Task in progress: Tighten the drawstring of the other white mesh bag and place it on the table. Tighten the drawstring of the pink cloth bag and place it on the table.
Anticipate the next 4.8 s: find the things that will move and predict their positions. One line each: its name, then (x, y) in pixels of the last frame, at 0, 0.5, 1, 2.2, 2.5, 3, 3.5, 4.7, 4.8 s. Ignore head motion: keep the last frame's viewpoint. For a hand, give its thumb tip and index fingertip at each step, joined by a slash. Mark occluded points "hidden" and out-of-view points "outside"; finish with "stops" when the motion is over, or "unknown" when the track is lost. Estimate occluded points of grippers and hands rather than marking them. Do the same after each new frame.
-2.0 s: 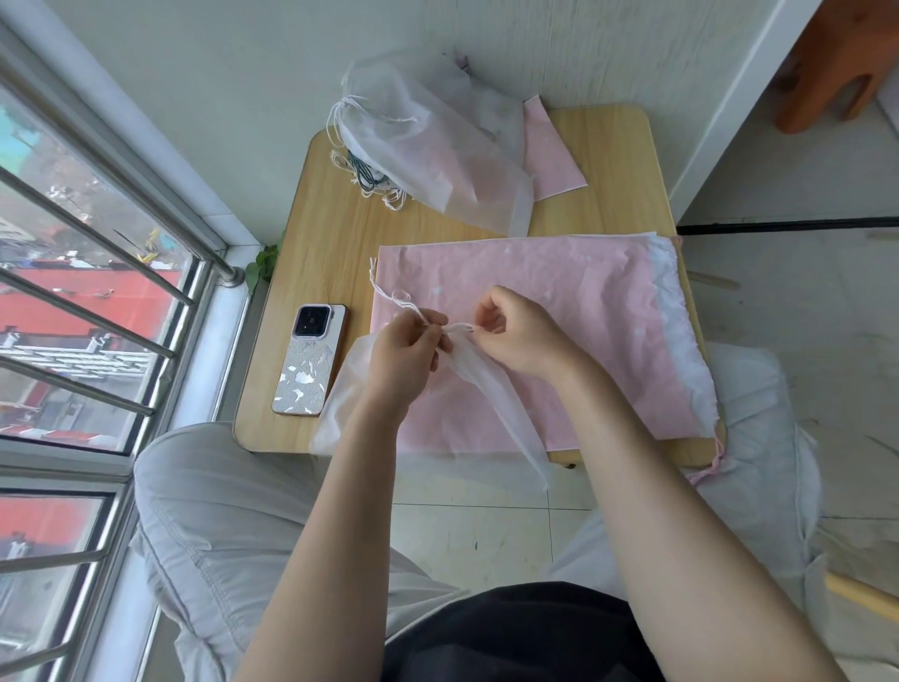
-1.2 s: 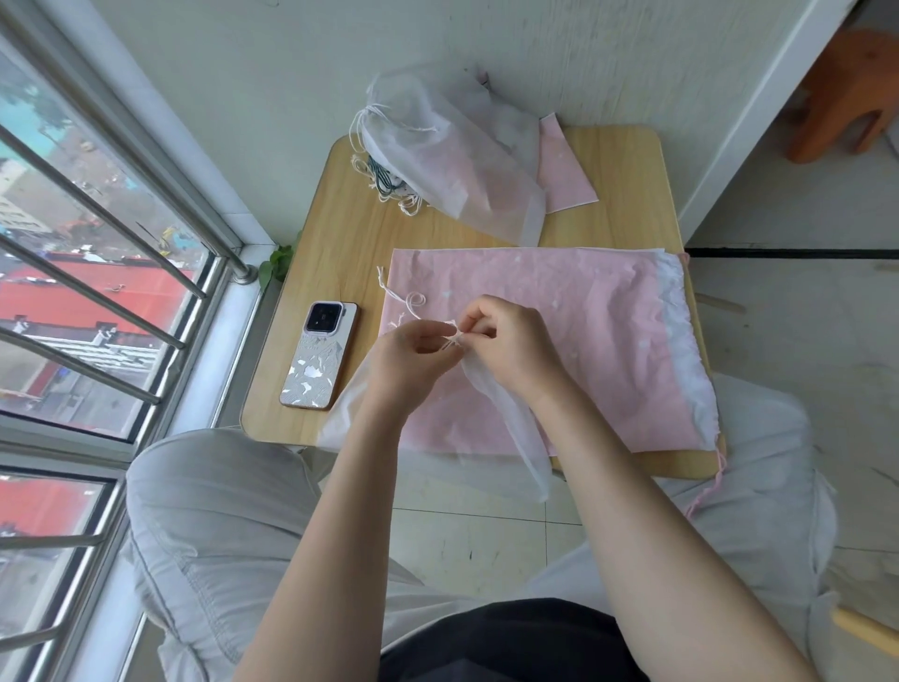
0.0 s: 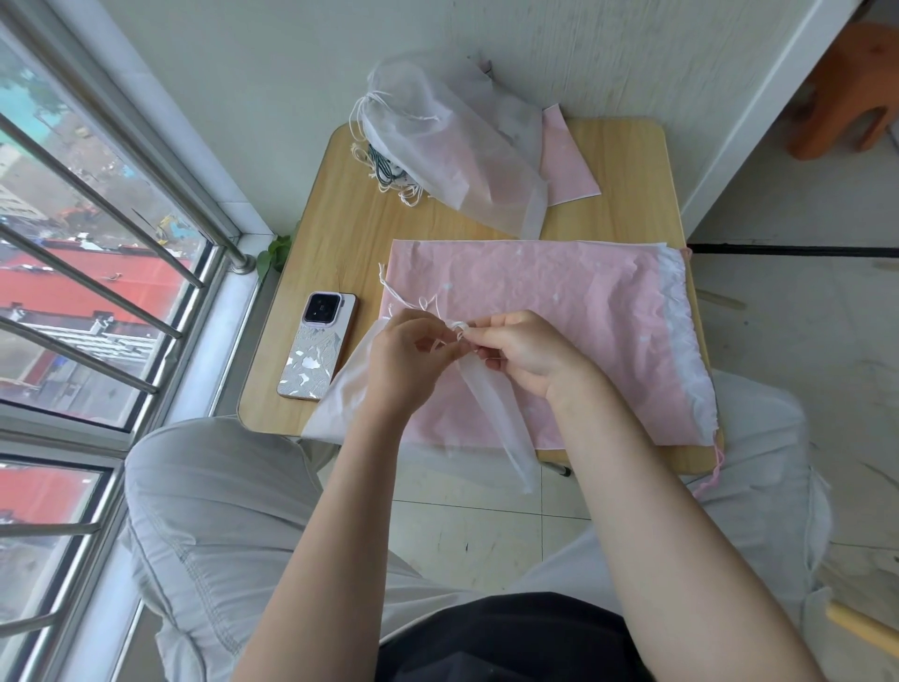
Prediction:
white mesh drawstring bag: (438, 413) (440, 418) (436, 410) (457, 75) (483, 111) (491, 126) stops
pink cloth drawstring bag: (562, 335) (562, 335) (562, 335) (562, 335) (562, 335) (527, 338) (528, 370) (477, 343) (476, 348)
left hand: (467, 343)/(453, 343) (434, 332)/(455, 343) (393, 319)/(404, 351) (380, 79)/(381, 106) (405, 117)/(381, 106) (462, 313)/(448, 250) (481, 268)/(476, 262) (401, 173)/(413, 211) (395, 179)/(408, 197)
right hand: (460, 336)/(457, 336) (468, 340)/(462, 333) (492, 324)/(489, 325) (507, 70)/(510, 54) (472, 174)/(483, 144) (534, 252)/(529, 241) (523, 248)/(509, 248) (431, 238)/(399, 202) (426, 247)/(411, 227)

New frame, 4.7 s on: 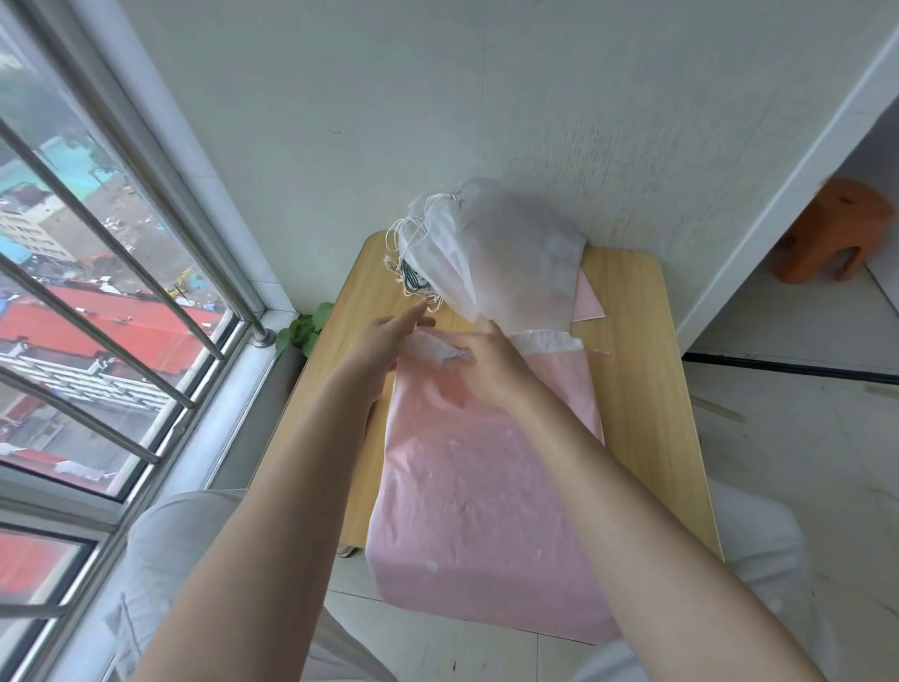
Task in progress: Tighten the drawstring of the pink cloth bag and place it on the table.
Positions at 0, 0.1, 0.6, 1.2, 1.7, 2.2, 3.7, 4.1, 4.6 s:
pink cloth drawstring bag: (492, 478) (490, 482) (490, 487) (485, 490) (468, 488) (487, 493) (478, 511) (480, 512) (472, 511)
left hand: (430, 301)/(436, 328) (424, 304)/(434, 319) (433, 330)/(433, 358) (414, 357)/(431, 378) (352, 340)/(373, 363) (382, 355)/(376, 386) (378, 353)/(398, 355) (411, 324)/(427, 321) (426, 319)/(416, 336)
right hand: (450, 354)/(424, 321) (445, 361)/(433, 341) (493, 355)/(477, 335) (540, 354)/(532, 359) (584, 340)/(565, 353) (546, 366)/(559, 381) (576, 336)/(567, 349) (542, 351)/(536, 356) (468, 396)/(468, 400)

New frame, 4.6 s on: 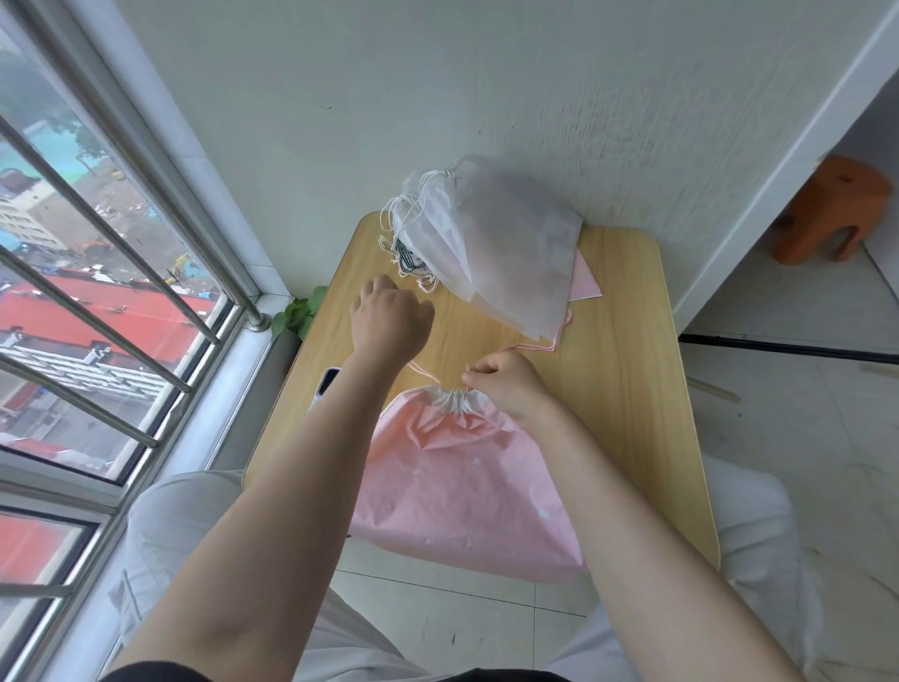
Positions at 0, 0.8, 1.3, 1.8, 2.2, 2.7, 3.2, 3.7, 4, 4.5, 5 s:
left hand: (422, 298)/(411, 315) (457, 357)/(454, 367) (482, 358)/(481, 382) (449, 347)/(460, 353) (452, 341)/(464, 362) (450, 374)/(454, 364) (444, 356)/(446, 349) (425, 331)/(439, 347) (418, 334)/(434, 349) (405, 343)/(417, 349) (391, 342)/(408, 353)
right hand: (464, 375)/(464, 379) (469, 357)/(465, 362) (463, 328)/(459, 336) (452, 431)/(457, 442) (476, 358)/(466, 367) (460, 365)/(471, 375) (452, 371)/(445, 380) (501, 340)/(499, 328) (520, 304)/(515, 290) (490, 345)/(510, 366) (485, 338)/(506, 349)

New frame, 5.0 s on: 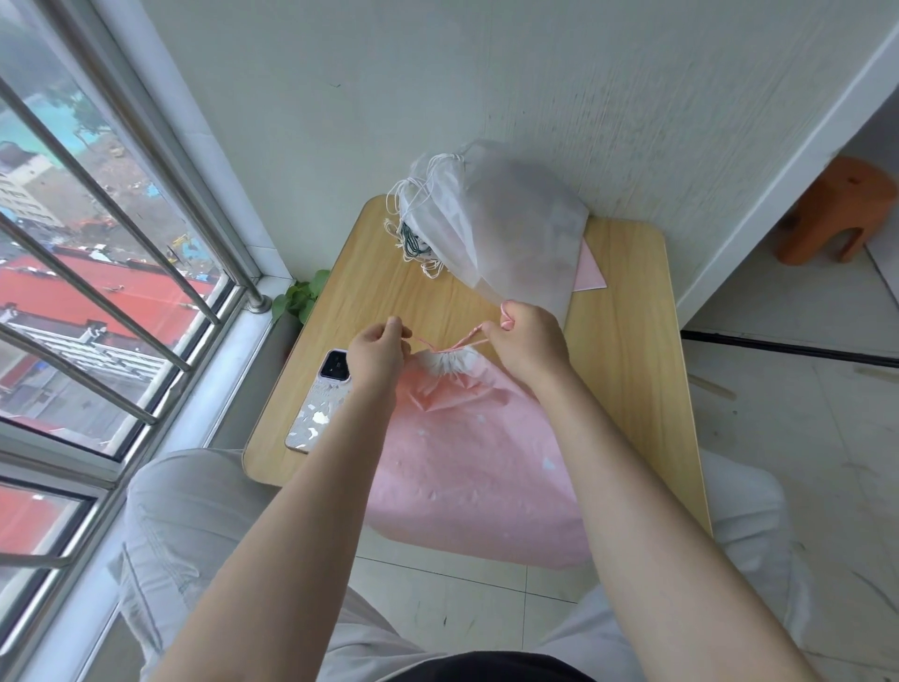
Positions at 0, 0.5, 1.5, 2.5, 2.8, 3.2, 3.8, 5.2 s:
left hand: (396, 325)/(412, 337) (434, 344)/(461, 346) (440, 313)/(426, 343) (483, 345)/(483, 352) (461, 326)/(479, 346) (450, 332)/(467, 347) (465, 331)/(448, 329) (460, 339)/(441, 326)
right hand: (490, 324)/(511, 335) (483, 302)/(512, 307) (522, 311)/(545, 317) (476, 303)/(476, 318) (480, 291)/(472, 266) (470, 332)/(469, 329) (464, 355)/(468, 335) (482, 337)/(475, 343)

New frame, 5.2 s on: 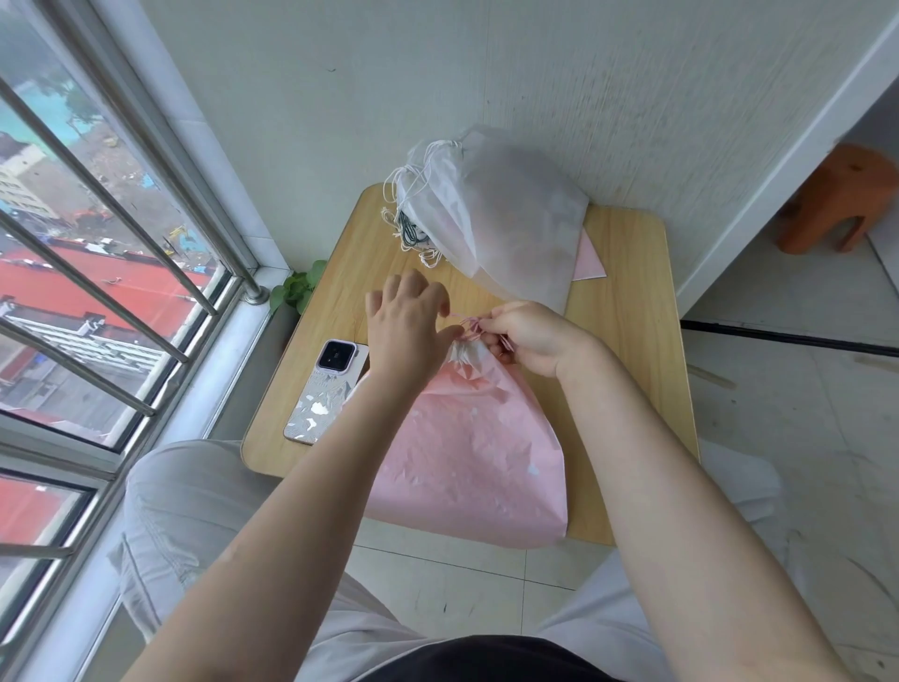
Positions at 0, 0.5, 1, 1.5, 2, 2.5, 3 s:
pink cloth drawstring bag: (468, 447) (466, 446) (461, 451) (458, 447) (463, 444) (518, 276) (511, 214)
left hand: (458, 329)/(439, 316) (467, 314)/(464, 325) (433, 333)/(431, 344) (426, 325)/(412, 356) (446, 320)/(444, 303) (425, 162)/(410, 191) (416, 190)/(439, 170)
right hand: (480, 327)/(474, 333) (473, 321)/(472, 326) (493, 331)/(492, 334) (503, 332)/(505, 338) (505, 296)/(507, 301) (522, 156)/(518, 131) (464, 255)/(492, 192)

